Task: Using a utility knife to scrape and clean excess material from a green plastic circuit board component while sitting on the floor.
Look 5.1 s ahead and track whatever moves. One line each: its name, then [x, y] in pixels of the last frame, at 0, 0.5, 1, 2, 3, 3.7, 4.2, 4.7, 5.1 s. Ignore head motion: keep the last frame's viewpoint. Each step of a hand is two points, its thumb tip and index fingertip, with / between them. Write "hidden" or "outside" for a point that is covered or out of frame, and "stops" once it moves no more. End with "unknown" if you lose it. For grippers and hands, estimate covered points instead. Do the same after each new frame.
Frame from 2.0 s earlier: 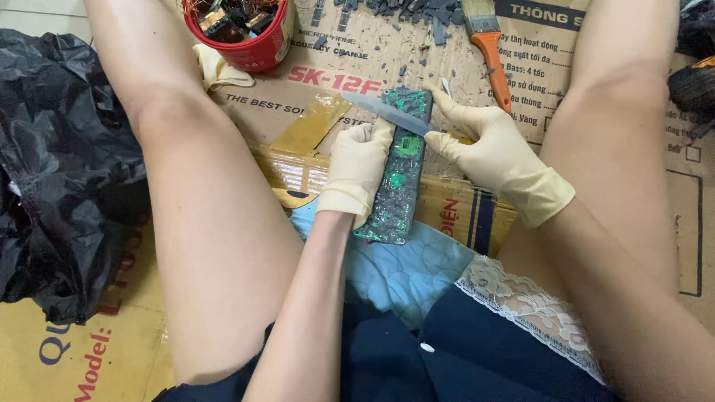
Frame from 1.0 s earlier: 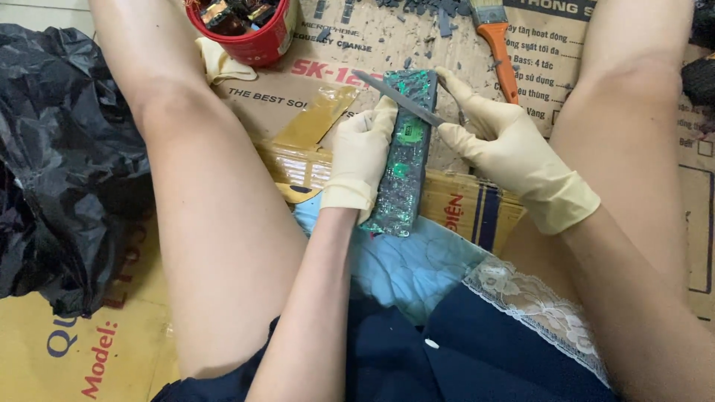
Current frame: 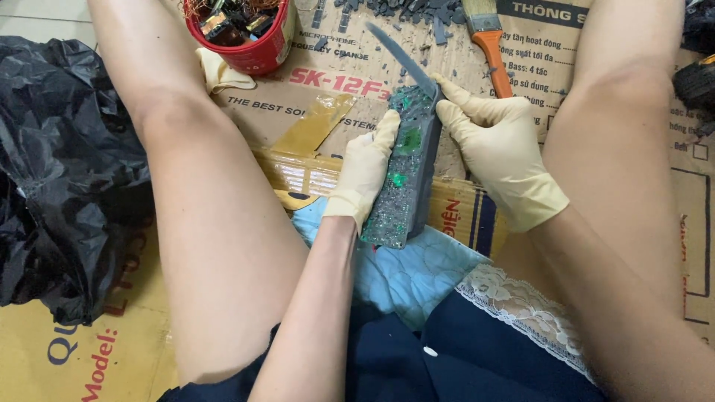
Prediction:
knife with yellow handle: [438, 96] [435, 120] [436, 123] [427, 120] [459, 101] [443, 113] [435, 112] [435, 112] [463, 94]
left hand: [394, 119]/[408, 138] [384, 111]/[397, 130] [390, 116]/[395, 145] [387, 116]/[384, 151] [387, 116]/[396, 143] [396, 115]/[386, 151] [393, 114]/[388, 144] [392, 122]/[391, 153] [405, 111]/[410, 139]
right hand: [442, 111]/[439, 80] [440, 133]/[447, 75] [439, 134]/[432, 76] [431, 130]/[428, 90] [460, 77]/[437, 66] [443, 124]/[433, 86] [434, 118]/[425, 87] [435, 121]/[422, 91] [469, 89]/[457, 91]

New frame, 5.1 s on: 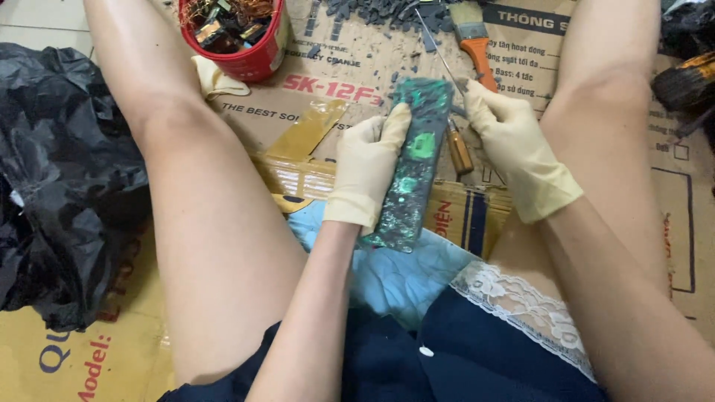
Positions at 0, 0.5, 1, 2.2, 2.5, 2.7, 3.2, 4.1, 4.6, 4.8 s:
knife with yellow handle: [461, 95] [449, 124] [439, 117] [432, 119] [431, 119] [454, 95] [439, 130] [434, 140] [435, 137] [432, 132]
left hand: [404, 112]/[409, 139] [396, 122]/[391, 150] [401, 123]/[394, 155] [393, 119]/[386, 152] [392, 121]/[387, 154] [410, 127]/[404, 159] [403, 128]/[394, 160] [435, 143]/[413, 136] [433, 149]/[413, 138] [430, 147]/[410, 135]
right hand: [467, 90]/[455, 93] [449, 135]/[435, 88] [440, 127]/[434, 95] [431, 125]/[433, 94] [432, 125]/[433, 89] [453, 103]/[449, 75] [440, 140]/[438, 97] [437, 136]/[446, 85] [435, 145]/[438, 88] [434, 140]/[438, 97]

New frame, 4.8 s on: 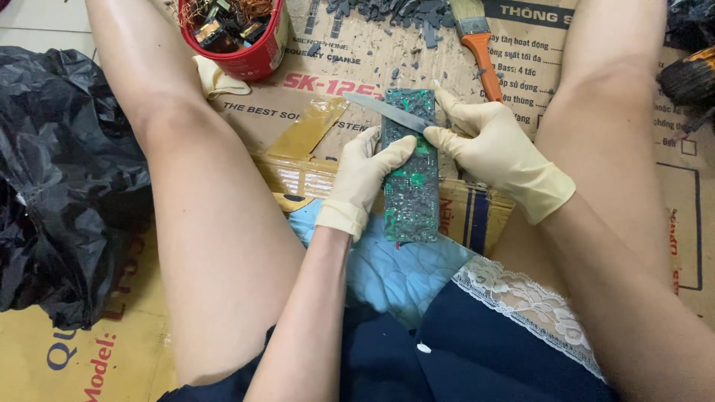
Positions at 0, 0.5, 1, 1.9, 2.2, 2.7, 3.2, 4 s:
green circuit board with gray coating: [410, 165] [409, 165] [410, 168] [406, 163] [406, 163] [400, 161] [396, 145] [364, 145]
knife with yellow handle: [429, 128] [436, 134] [439, 132] [446, 130] [439, 126] [433, 113] [467, 97] [406, 177]
left hand: [426, 144]/[407, 132] [426, 149]/[408, 123] [421, 152]/[408, 137] [417, 148]/[401, 119] [415, 144]/[401, 121] [413, 137]/[399, 124] [392, 117]/[383, 118] [348, 103]/[369, 108]
right hand: [431, 137]/[434, 93] [442, 142]/[441, 87] [442, 144]/[443, 92] [448, 139]/[441, 85] [443, 135]/[438, 84] [426, 117]/[433, 71] [463, 88]/[452, 109] [412, 191]/[394, 148]

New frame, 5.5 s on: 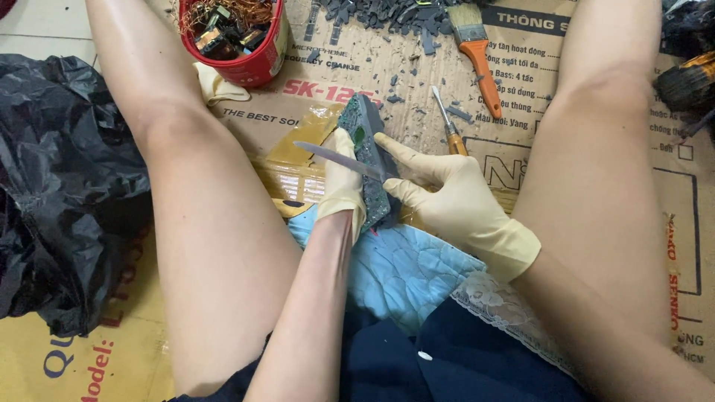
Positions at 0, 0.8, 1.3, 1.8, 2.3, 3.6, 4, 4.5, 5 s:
green circuit board with gray coating: [370, 161] [369, 157] [384, 164] [395, 173] [374, 171] [380, 189] stops
knife with yellow handle: [389, 179] [401, 176] [395, 150] [401, 135] [452, 89] [456, 105] [499, 124] stops
gray rubbery coating strip: hidden [379, 171] [394, 146] [407, 124] [419, 105] [406, 115] [401, 123] [412, 145] [413, 154]
left hand: [344, 169]/[357, 169] [345, 180]/[357, 180] [367, 146]/[379, 152] [377, 139]/[387, 159] [355, 133]/[353, 147] [398, 126]/[407, 125] [399, 131]/[405, 141] [421, 156]/[423, 161] [409, 161]/[416, 158]
right hand: [393, 190]/[382, 140] [413, 191]/[394, 140] [409, 161]/[385, 115] [407, 142]/[393, 117] [459, 101]/[453, 84] [466, 108]/[459, 80] [404, 127]/[399, 106] [416, 143]/[419, 147] [414, 143]/[421, 149]

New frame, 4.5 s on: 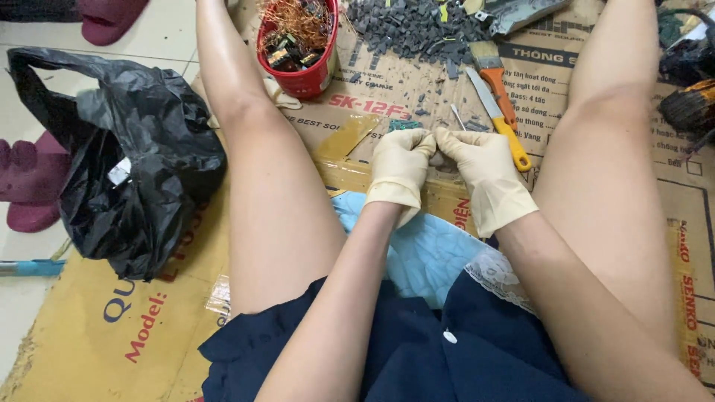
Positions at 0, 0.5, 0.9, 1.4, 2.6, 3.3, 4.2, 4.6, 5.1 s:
gray rubbery coating strip: [433, 134] [433, 146] [428, 144] [436, 150] [428, 146] [421, 153] [425, 143] [420, 147] [417, 132]
left hand: [440, 143]/[441, 148] [430, 150]/[435, 150] [434, 151]/[426, 150] [434, 153]/[427, 159] [420, 148]/[417, 162] [414, 147]/[422, 162] [423, 147]/[423, 161] [415, 152]/[415, 158] [394, 144]/[396, 148]
right hand: [436, 131]/[438, 137] [435, 134]/[440, 143] [430, 140]/[437, 142] [448, 131]/[453, 136] [438, 137]/[436, 141] [422, 145]/[430, 152] [426, 140]/[431, 138] [422, 146]/[431, 135] [448, 141]/[449, 140]

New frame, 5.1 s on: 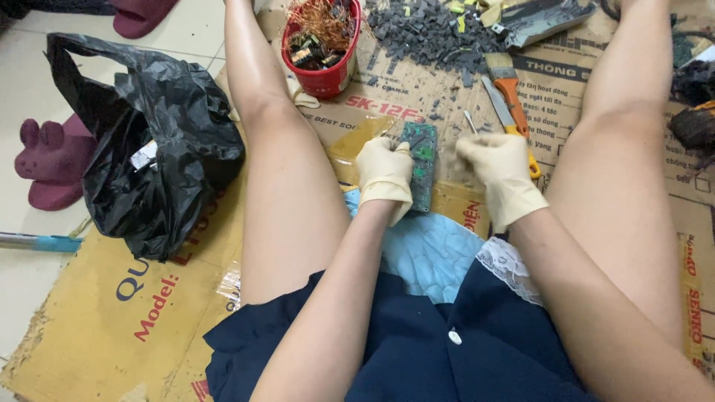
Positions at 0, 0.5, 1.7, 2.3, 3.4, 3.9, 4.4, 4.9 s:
gray rubbery coating strip: [428, 136] [425, 120] [433, 134] [451, 142] hidden [441, 140] [460, 122] [445, 137]
left hand: [405, 147]/[406, 152] [427, 135]/[425, 142] [437, 134]/[432, 142] [442, 139]/[444, 146] [440, 141]/[439, 144] [436, 148]/[437, 154] [453, 124]/[455, 134] [448, 134]/[445, 144]
right hand: [458, 146]/[459, 146] [429, 97]/[428, 112] [435, 131]/[445, 140] [454, 128]/[458, 141] [465, 157]/[469, 154] [449, 109]/[443, 116] [467, 109]/[464, 125] [444, 130]/[453, 140]

